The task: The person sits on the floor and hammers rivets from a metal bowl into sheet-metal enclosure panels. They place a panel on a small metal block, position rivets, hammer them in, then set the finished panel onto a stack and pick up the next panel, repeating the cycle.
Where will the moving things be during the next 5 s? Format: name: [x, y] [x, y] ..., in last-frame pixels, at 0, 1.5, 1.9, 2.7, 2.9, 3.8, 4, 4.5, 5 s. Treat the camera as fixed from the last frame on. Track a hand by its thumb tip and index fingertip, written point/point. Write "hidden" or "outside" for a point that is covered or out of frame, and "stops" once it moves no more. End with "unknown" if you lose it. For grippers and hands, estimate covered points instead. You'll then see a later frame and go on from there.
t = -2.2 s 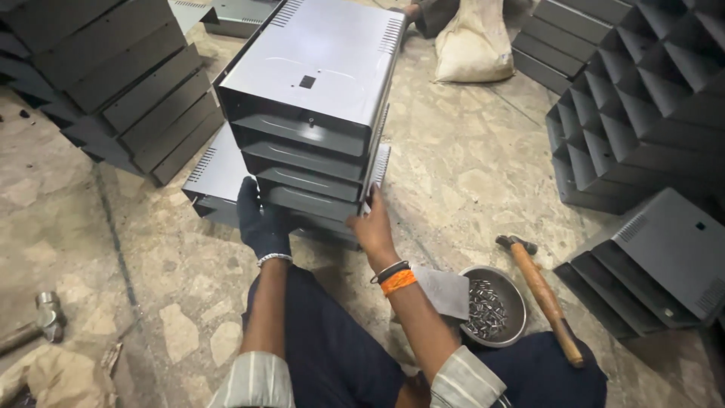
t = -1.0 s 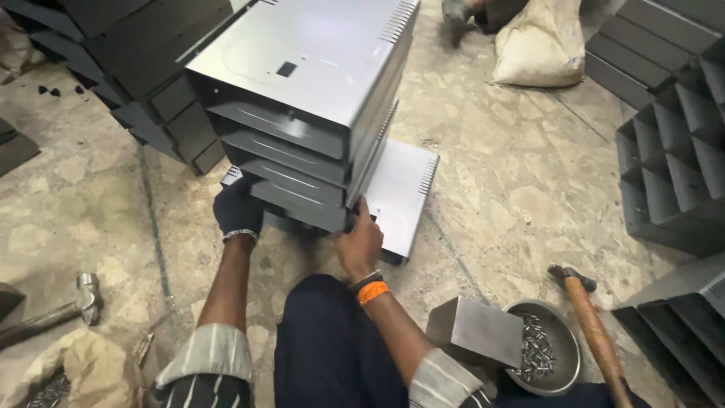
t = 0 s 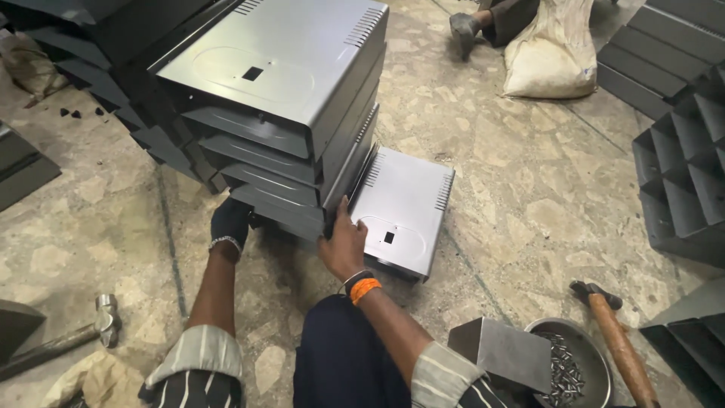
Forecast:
stack of grey metal panels: [283, 108] [370, 183] stops
small metal rivet: hidden hidden hidden hidden hidden [570, 344] [558, 331] [497, 350] [500, 349]
left hand: [247, 200]/[247, 194] [455, 302]/[452, 300] [473, 309]/[469, 307] [474, 313]/[468, 308] [474, 317]/[469, 311] [467, 319]/[464, 316] stops
right hand: [323, 237]/[350, 196] [579, 376]/[586, 356] [622, 384]/[629, 375] [593, 372]/[589, 350] [548, 371]/[566, 340] [584, 350]/[581, 347] [581, 339]/[577, 338] [527, 368]/[510, 358] [547, 355]/[548, 346]

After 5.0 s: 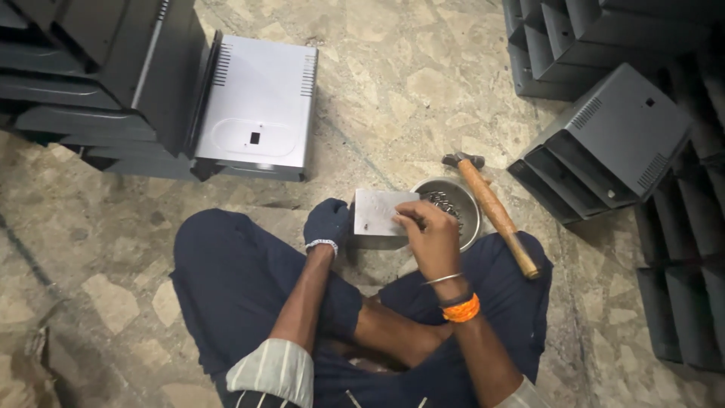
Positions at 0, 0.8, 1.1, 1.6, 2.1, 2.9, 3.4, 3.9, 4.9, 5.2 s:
grey vented metal panel: [629, 127] [629, 127] [629, 127] [629, 127] [672, 131] [704, 128] [667, 173] [506, 108] [387, 159] [383, 163]
small metal rivet: [397, 211] [384, 200] [382, 201] [379, 197] [379, 197] [379, 197] [379, 197] hidden hidden hidden
left hand: [345, 207]/[343, 209] [346, 202]/[346, 197] [346, 202]/[344, 197] [323, 186]/[322, 180] [548, 210]/[554, 201] [595, 247]/[606, 187] [567, 188]/[568, 159] [449, 101]/[442, 95] [336, 191]/[332, 165] [327, 192]/[328, 166]
right hand: [397, 217]/[398, 208] [386, 205]/[393, 170] [385, 203]/[397, 168] [455, 205]/[464, 192] [588, 174]/[627, 147] [673, 175]/[676, 145] outside/[691, 165] [539, 193]/[544, 153] [423, 243]/[444, 196] [417, 243]/[436, 199]

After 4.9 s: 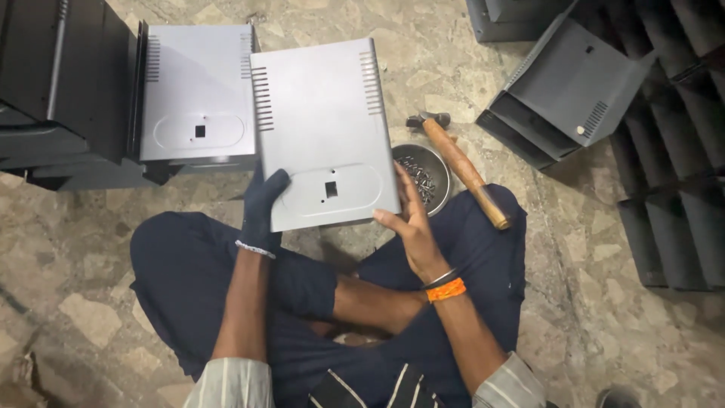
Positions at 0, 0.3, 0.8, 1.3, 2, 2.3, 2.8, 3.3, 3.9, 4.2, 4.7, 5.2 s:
wooden-handled hammer: [462, 168] [462, 168] [462, 168] [462, 168] [462, 168] [462, 168] [462, 168] [455, 151] [406, 210] [367, 242] [372, 238] [364, 234]
grey vented metal panel: [324, 134] [321, 138] [321, 140] [324, 140] [323, 142] [322, 144] [324, 144] [323, 145] [322, 149] stops
left hand: [282, 174]/[277, 148] [273, 177]/[273, 150] [274, 179]/[279, 159] [279, 179]/[279, 155] [278, 183]/[281, 165] [278, 179]/[282, 161] [279, 179]/[283, 161] [278, 177]/[280, 157] [279, 180]/[279, 160] stops
right hand: [375, 215]/[393, 164] [370, 216]/[387, 168] [370, 217]/[387, 170] [375, 213]/[390, 172] [378, 202]/[388, 171] [378, 202]/[387, 174] [393, 194]/[393, 175] [447, 150]/[459, 135] [383, 235]/[398, 226] [350, 261]/[366, 244] [356, 256]/[374, 235] [348, 253]/[362, 228]

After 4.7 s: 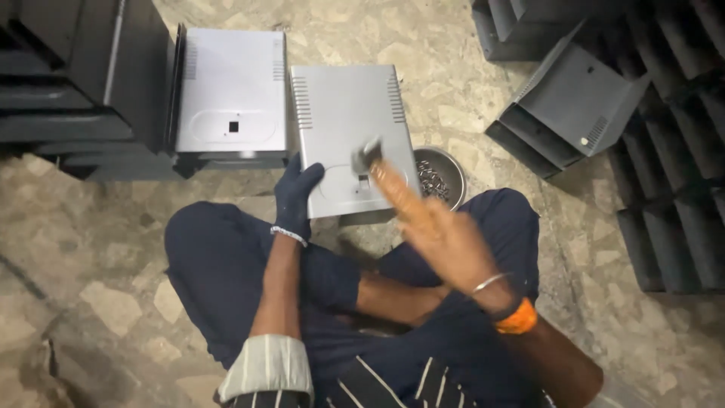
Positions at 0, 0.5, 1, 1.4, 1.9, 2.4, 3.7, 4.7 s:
wooden-handled hammer: [413, 212] [407, 207] [434, 186] [427, 226] [428, 220] [476, 141] [481, 161] [481, 161]
grey vented metal panel: [353, 138] [355, 135] [355, 132] [354, 134] [358, 139] [353, 141] [228, 88] [231, 82]
left hand: [321, 166]/[316, 150] [321, 165]/[317, 149] [323, 163]/[319, 146] [323, 165]/[319, 147] [327, 168]/[322, 149] [322, 170]/[319, 151] [289, 111]/[275, 80] [339, 174]/[337, 175]
right hand: [400, 226]/[415, 209] [392, 223]/[403, 203] [408, 201]/[424, 195] [403, 215]/[418, 216] [408, 213]/[422, 207] [460, 143]/[474, 135] [358, 124]/[355, 108] [425, 200]/[431, 181]

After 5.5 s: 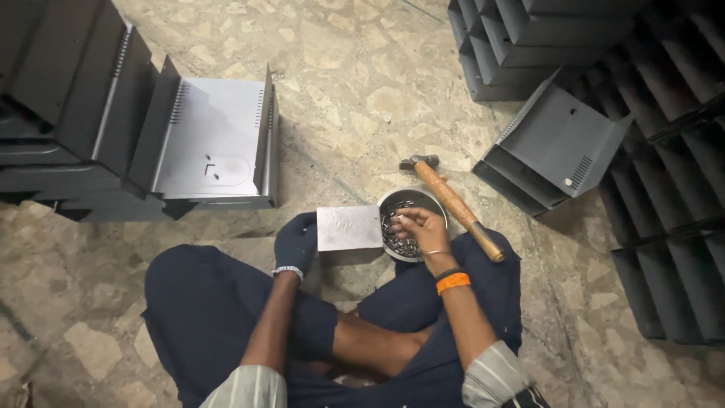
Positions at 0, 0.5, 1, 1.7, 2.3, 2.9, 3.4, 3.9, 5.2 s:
grey vented metal panel: [561, 136] [561, 136] [561, 136] [561, 136] [561, 136] [561, 136] [561, 136] [573, 127] [568, 171]
small metal rivet: [395, 220] [329, 244] stops
small metal rivet: hidden hidden [360, 236] [345, 218] stops
left hand: [317, 223]/[317, 216] [314, 223]/[316, 216] [313, 224]/[317, 218] [314, 225]/[319, 217] [316, 226]/[321, 219] [307, 214]/[311, 205] [475, 197]/[475, 183] [508, 218]/[507, 203] [530, 207]/[519, 180]
right hand: [403, 218]/[399, 213] [326, 248]/[329, 243] [353, 237]/[356, 232] [341, 223]/[338, 217] [376, 233]/[381, 211] [387, 229]/[395, 214] [518, 191]/[519, 191] [592, 173]/[593, 186] [555, 276]/[557, 269]

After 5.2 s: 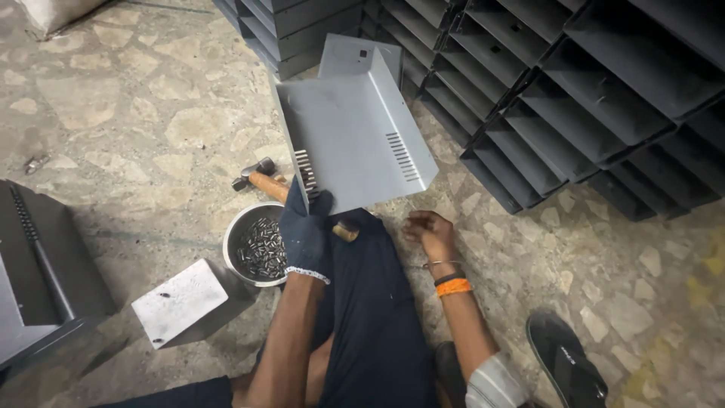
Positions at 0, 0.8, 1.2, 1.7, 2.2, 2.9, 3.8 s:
grey vented metal panel: [351, 138] [325, 222] [90, 228] [91, 281] [98, 295] [102, 293] [109, 291]
left hand: [330, 196]/[311, 171] [214, 290]/[186, 222] outside [23, 355]/[43, 323] [48, 368]/[56, 328] [56, 365]/[63, 326] [58, 362]/[65, 326]
right hand: [415, 223]/[414, 215] [353, 215]/[373, 173] [217, 240]/[206, 224] [177, 325]/[187, 270] [176, 342]/[185, 282] [173, 346]/[185, 283] [187, 329]/[197, 278]

